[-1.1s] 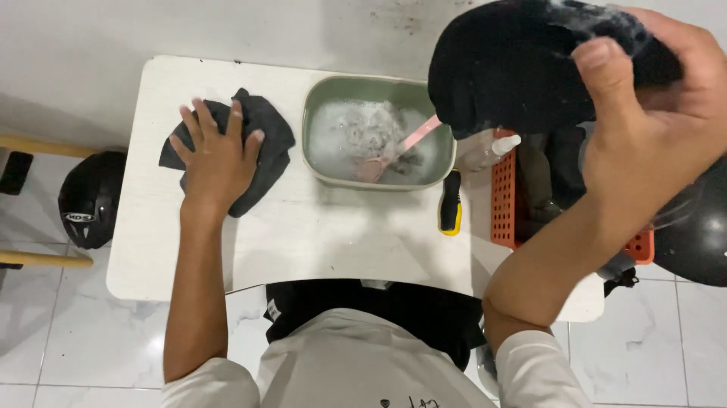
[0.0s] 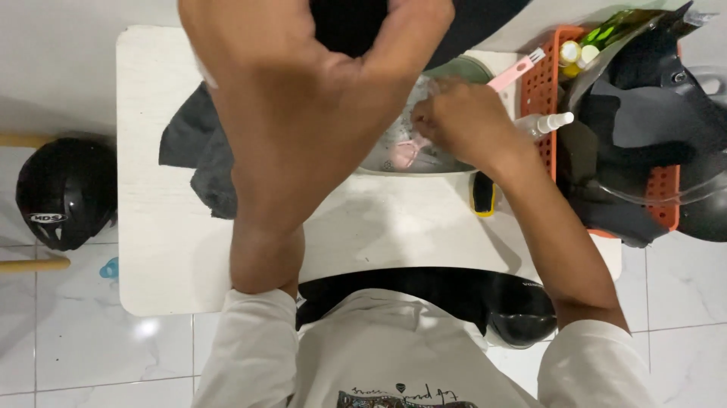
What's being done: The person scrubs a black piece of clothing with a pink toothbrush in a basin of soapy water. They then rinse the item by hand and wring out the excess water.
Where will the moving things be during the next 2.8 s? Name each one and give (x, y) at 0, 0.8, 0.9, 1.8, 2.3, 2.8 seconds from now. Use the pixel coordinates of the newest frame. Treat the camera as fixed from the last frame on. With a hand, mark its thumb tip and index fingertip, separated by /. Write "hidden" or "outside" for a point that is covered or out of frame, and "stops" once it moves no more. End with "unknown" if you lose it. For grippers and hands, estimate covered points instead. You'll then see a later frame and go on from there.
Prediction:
black fabric helmet liner: (409, 25) (321, 36) (320, 36) outside outside outside
left hand: outside/(313, 4) (297, 101)/(275, 103) (292, 103)/(271, 105) outside outside outside
right hand: (425, 117)/(427, 121) (427, 147)/(436, 154) (417, 152)/(418, 159) (493, 82)/(492, 85) (410, 83)/(427, 94) (391, 116)/(419, 129)

